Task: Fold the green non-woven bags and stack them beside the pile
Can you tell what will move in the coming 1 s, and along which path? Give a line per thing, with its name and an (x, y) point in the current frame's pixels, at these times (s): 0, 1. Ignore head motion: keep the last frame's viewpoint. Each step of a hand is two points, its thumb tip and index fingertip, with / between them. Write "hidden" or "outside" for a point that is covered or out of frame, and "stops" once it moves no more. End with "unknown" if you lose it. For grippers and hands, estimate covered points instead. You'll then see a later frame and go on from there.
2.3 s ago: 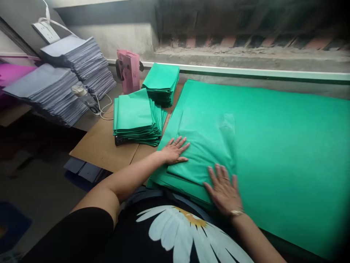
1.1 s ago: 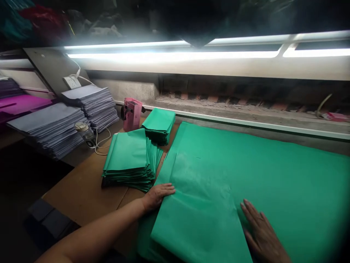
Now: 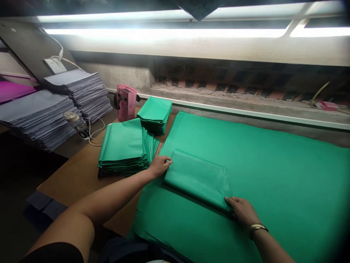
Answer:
left hand: (172, 162)/(172, 162) (189, 162)/(191, 154)
right hand: (225, 196)/(235, 207) (230, 203)/(231, 200)

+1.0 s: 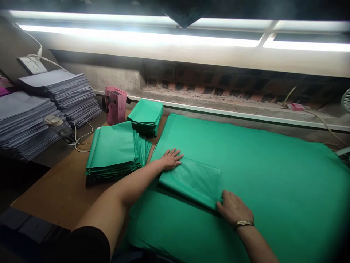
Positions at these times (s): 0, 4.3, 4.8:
green non-woven bag: (254, 172) hidden (246, 179)

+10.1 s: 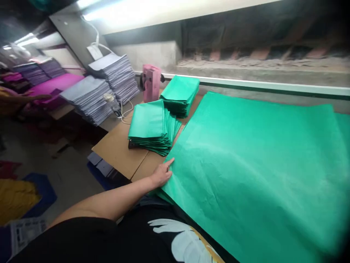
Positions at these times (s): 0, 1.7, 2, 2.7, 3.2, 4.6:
green non-woven bag: (252, 172) (233, 150) (235, 152) (242, 161) (212, 156) (208, 158)

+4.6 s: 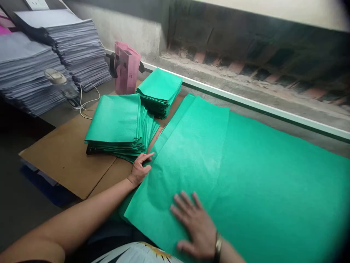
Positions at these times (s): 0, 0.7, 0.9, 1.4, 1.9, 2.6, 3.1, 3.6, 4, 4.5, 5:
green non-woven bag: (183, 168) (189, 190) (211, 193) (202, 162) (205, 160) (209, 159) (204, 161) (204, 160) (193, 188) (204, 173) (204, 172)
left hand: (149, 165)/(155, 153) (163, 176)/(176, 172) (161, 182)/(163, 190) (171, 157)/(170, 156) (169, 163)/(169, 145) (184, 180)/(187, 160) (169, 176)/(181, 161) (178, 154)/(185, 150) (162, 189)/(173, 182) (181, 157)/(169, 160) (190, 152)/(194, 140)

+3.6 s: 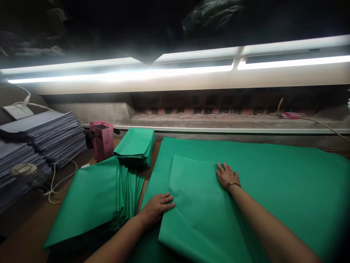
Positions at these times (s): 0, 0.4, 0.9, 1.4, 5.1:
green non-woven bag: (200, 208) outside (204, 233) (204, 230) hidden
green non-woven bag: (268, 183) (268, 183) (268, 183) (268, 183) (286, 239)
left hand: (169, 214)/(175, 204) outside (170, 221)/(158, 231) (179, 209)/(178, 190) unknown
right hand: (219, 171)/(219, 164) outside (245, 250)/outside (243, 245)/outside (283, 237)/(289, 245)

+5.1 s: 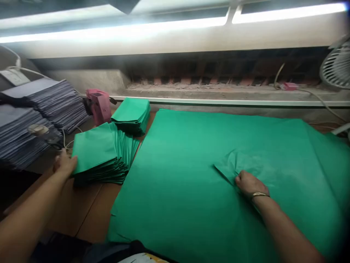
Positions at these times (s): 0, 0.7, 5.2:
green non-woven bag: (241, 179) (262, 187) (174, 173)
right hand: (237, 177)/(240, 182) (258, 190)/(260, 194) unknown

